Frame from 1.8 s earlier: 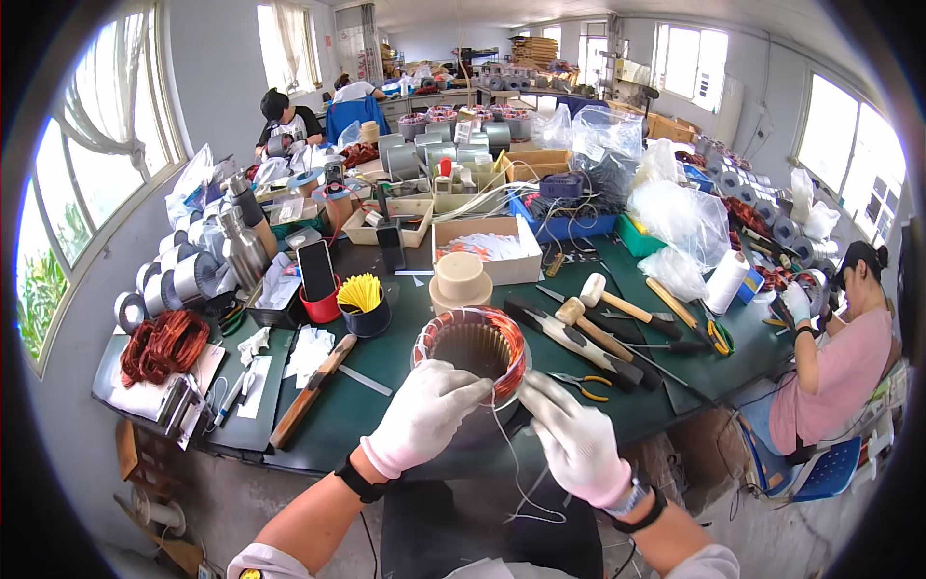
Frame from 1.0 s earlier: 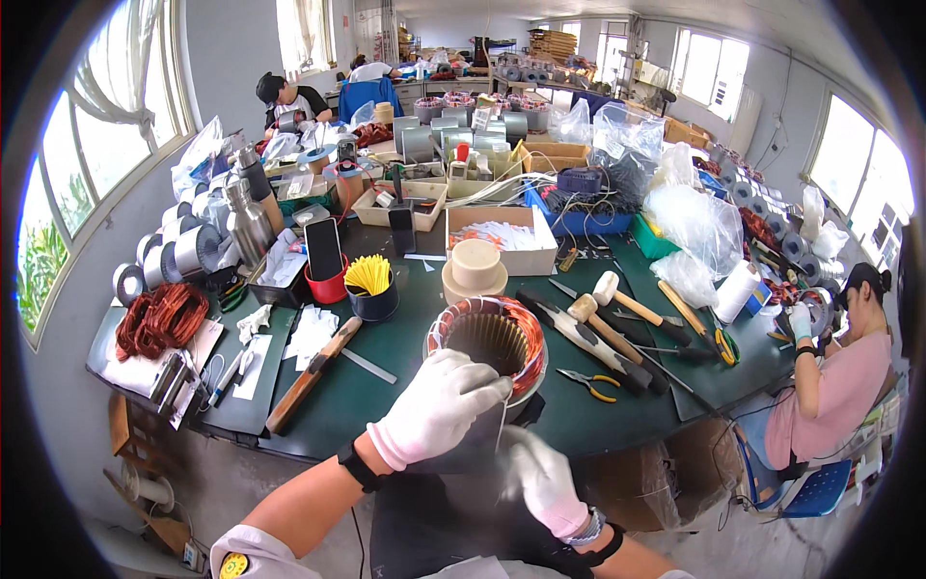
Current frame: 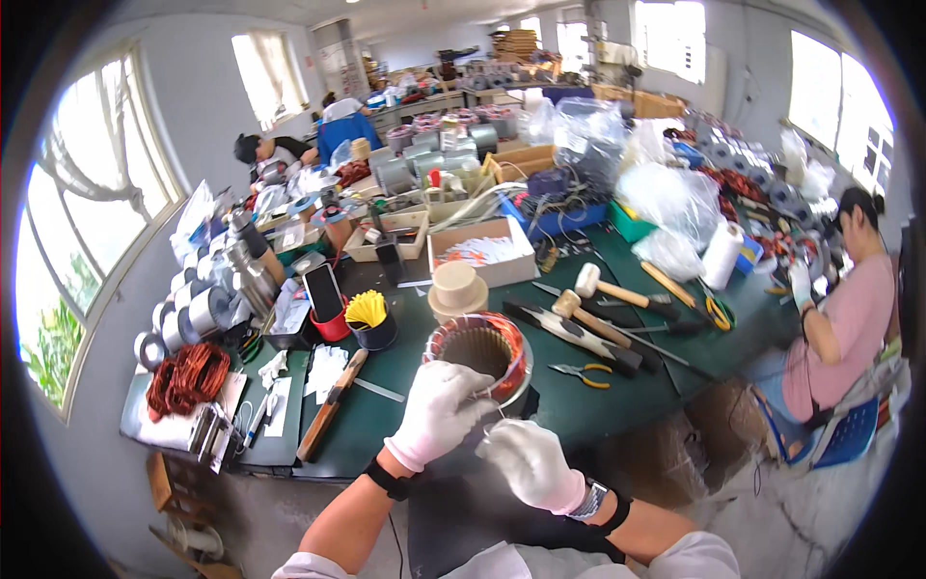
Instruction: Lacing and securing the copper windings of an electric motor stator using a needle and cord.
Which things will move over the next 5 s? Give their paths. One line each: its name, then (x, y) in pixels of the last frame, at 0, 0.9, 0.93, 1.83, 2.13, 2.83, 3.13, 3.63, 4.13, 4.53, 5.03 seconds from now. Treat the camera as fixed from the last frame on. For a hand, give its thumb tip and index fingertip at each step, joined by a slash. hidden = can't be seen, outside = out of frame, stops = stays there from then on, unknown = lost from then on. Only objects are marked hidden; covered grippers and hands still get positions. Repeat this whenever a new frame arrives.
white lacing cord: (499, 411) (479, 444) (481, 444) (510, 407) (522, 407) (554, 475) (510, 437) (494, 450) (504, 411) (498, 401) (496, 399)
metal lacing needle: hidden hidden hidden hidden (547, 379) (718, 502) (705, 505) hidden hidden hidden hidden
left hand: (488, 405)/(487, 384) (467, 402)/(475, 372) (466, 405)/(476, 371) (479, 411)/(482, 368) (486, 407)/(490, 373) (488, 408)/(492, 371) (485, 408)/(488, 367) (488, 411)/(497, 383) (477, 408)/(479, 383) (471, 399)/(485, 373) (466, 398)/(486, 368)
right hand: (485, 450)/(486, 449) (488, 419)/(501, 401) (491, 420)/(502, 401) (522, 442)/(528, 409) (596, 455)/(571, 439) (648, 476)/(645, 469) (523, 475)/(505, 467) (554, 410)/(535, 427) (506, 454)/(504, 445) (511, 389)/(495, 361) (518, 388)/(498, 362)

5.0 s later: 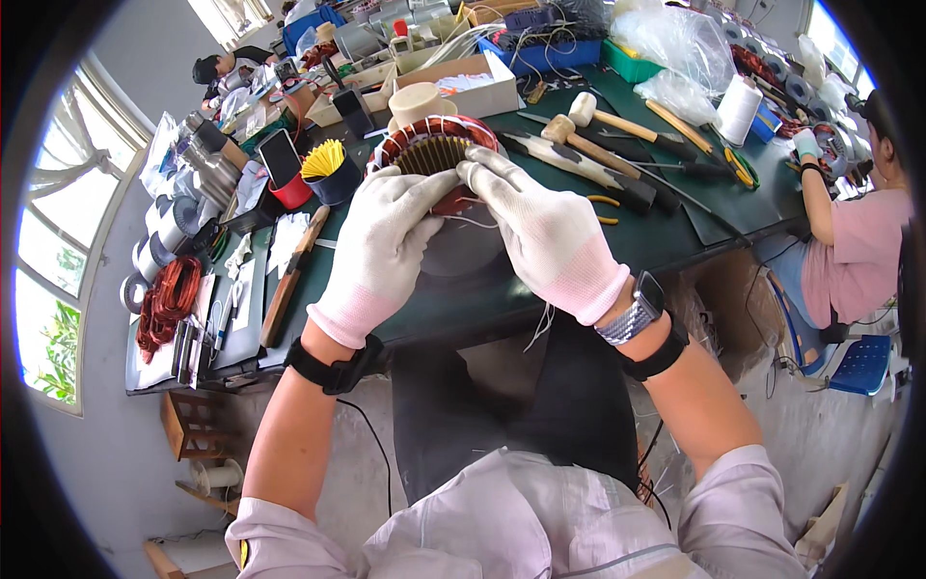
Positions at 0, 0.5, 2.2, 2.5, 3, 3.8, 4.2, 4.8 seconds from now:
white lacing cord: (472, 221) (488, 290) (488, 278) (484, 265) (481, 271) (482, 279) (524, 288) (512, 276)
left hand: (433, 225)/(455, 178) (434, 232)/(446, 180) (410, 211)/(404, 112) (428, 236)/(440, 172) (429, 236)/(443, 195) (443, 229)/(457, 182) (425, 237)/(448, 189) (442, 230)/(461, 184)
right hand: (502, 207)/(471, 169) (567, 274)/(553, 230) (454, 198)/(453, 136) (509, 188)/(502, 174) (485, 202)/(469, 186) (504, 255)/(504, 217) (644, 377)/(632, 370) (580, 297)/(572, 284)

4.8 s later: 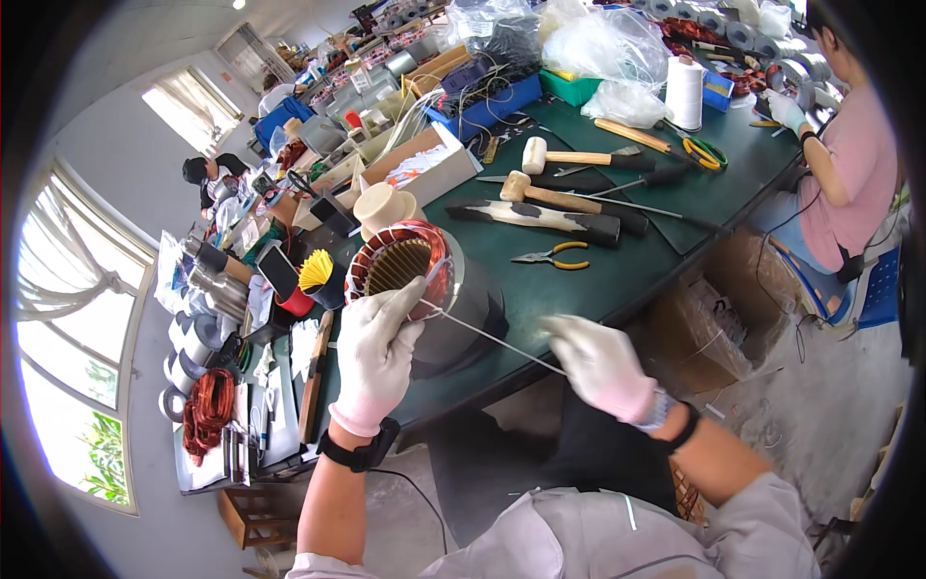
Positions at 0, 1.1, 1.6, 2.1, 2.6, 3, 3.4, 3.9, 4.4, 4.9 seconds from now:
white lacing cord: (499, 342) (425, 331) (418, 261) (450, 322) (451, 349) (458, 357) (463, 334) (420, 344) (626, 361) (474, 334)
left hand: (419, 324)/(422, 282) (407, 330)/(402, 293) (401, 330)/(401, 292) (396, 328)/(400, 289) (412, 334)/(405, 290) (411, 338)/(417, 290) (420, 330)/(404, 265) (426, 334)/(428, 295) (432, 337)/(435, 293) (435, 337)/(439, 298)
right hand: (566, 345)/(557, 333) (442, 357)/(452, 372) (442, 288)/(434, 273) (476, 341)/(467, 320) (480, 334)/(469, 320) (455, 329)/(463, 304) (485, 302)/(480, 300) (473, 343)/(455, 335) (749, 433)/(752, 431) (475, 363)/(463, 364)

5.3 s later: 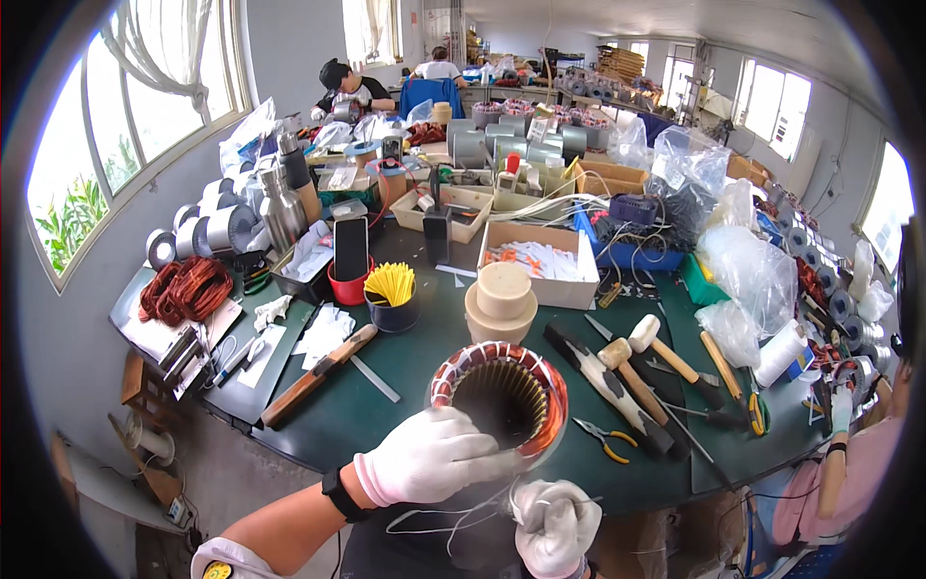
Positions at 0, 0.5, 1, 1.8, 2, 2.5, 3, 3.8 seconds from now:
white lacing cord: (470, 512) (506, 521) (501, 473) (499, 517) (516, 464) (521, 472) (570, 529) (530, 466)
left hand: (477, 466)/(511, 452) (499, 465)/(517, 434) (458, 450)/(479, 423) (460, 443)/(497, 383) (474, 454)/(502, 421) (470, 451)/(499, 437) (479, 462)/(510, 447) (517, 503)/(530, 476)
right hand: (549, 492)/(525, 504) (522, 496)/(512, 503) (542, 498)/(554, 474) (490, 462)/(497, 416) (545, 489)/(542, 484) (556, 512)/(557, 495) outside (560, 492)/(549, 487)

